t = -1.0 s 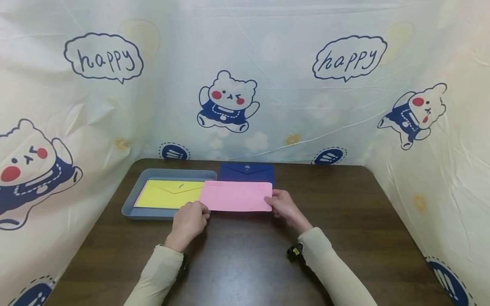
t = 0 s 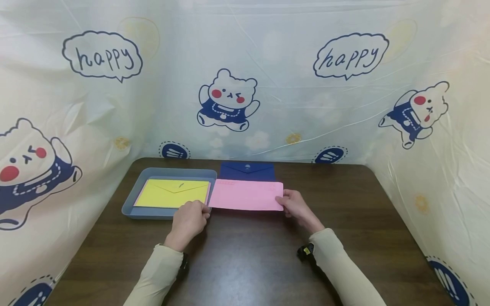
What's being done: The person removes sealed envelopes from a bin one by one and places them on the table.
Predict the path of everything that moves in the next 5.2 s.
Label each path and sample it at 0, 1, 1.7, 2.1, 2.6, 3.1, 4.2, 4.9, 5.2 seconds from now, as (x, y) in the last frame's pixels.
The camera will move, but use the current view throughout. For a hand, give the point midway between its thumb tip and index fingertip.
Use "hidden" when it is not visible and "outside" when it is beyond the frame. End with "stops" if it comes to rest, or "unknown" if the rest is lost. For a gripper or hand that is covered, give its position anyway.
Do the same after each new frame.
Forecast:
right hand: (269, 198) (272, 200) (271, 201) (270, 201) (270, 200) (273, 198) (260, 216) stops

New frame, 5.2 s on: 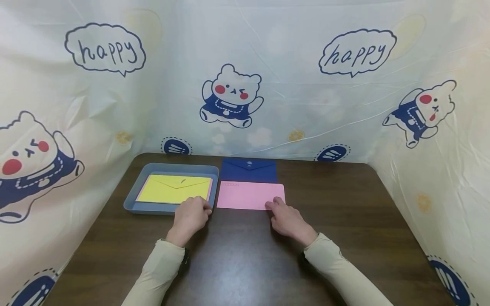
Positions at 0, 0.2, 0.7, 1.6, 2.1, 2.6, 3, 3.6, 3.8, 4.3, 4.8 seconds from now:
left hand: (202, 212) (203, 212) (202, 213) (179, 183) (164, 171) (148, 162) (145, 165) (151, 174) (150, 176) stops
right hand: (262, 213) (262, 210) (257, 202) (236, 180) (222, 178) (205, 179) (195, 187) (189, 195) (188, 197) (187, 198) (192, 191)

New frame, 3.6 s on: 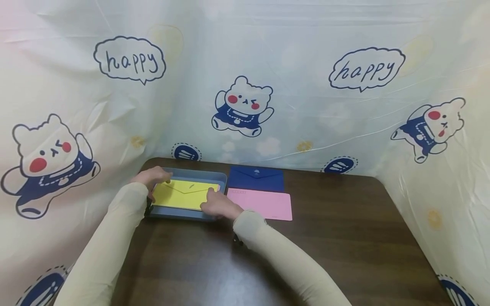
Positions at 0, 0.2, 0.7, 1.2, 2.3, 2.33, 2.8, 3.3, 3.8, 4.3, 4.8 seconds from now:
right hand: (198, 200) (197, 202) (196, 203) (201, 196) (209, 188) (209, 188) (209, 187) (209, 184) (207, 194) (211, 197) (214, 196)

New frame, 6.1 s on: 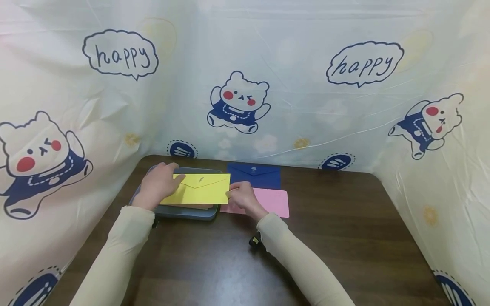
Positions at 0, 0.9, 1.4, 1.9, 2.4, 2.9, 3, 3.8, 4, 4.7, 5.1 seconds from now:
yellow envelope: (194, 189) (207, 189) (214, 189) (219, 189) (224, 189) (229, 191) (230, 192) (241, 192) (243, 192) (255, 191) (263, 192)
left hand: (173, 174) (207, 215) stops
right hand: (220, 193) (231, 192) (237, 193) (242, 194) (248, 194) (253, 195) (255, 196) (265, 197) (267, 196) (279, 198) (287, 198)

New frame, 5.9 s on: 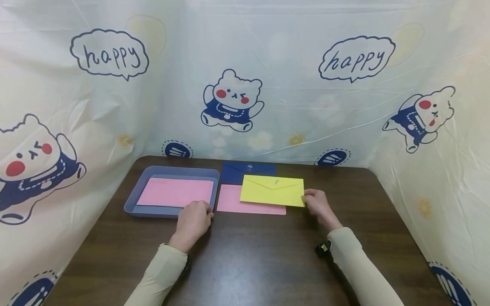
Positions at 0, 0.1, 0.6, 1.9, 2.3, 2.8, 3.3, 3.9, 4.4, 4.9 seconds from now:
yellow envelope: (273, 190) (275, 190) (282, 190) (302, 192) (309, 192) (314, 193) stops
right hand: (296, 196) (297, 196) (304, 196) (325, 198) (332, 199) (337, 198) (339, 198) (337, 199) (338, 198) (315, 209)

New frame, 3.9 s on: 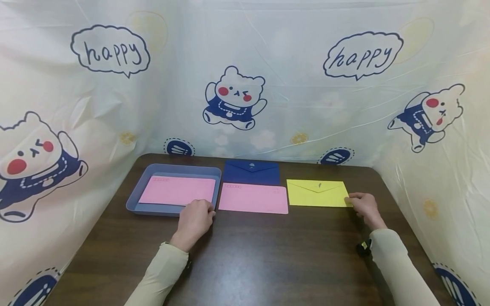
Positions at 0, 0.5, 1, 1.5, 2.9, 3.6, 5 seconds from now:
yellow envelope: (318, 193) (316, 193) (316, 193) (316, 193) (313, 182) (310, 177) (308, 176)
right hand: (341, 198) (342, 198) (317, 209) (314, 210) (311, 198) (307, 194) (305, 194)

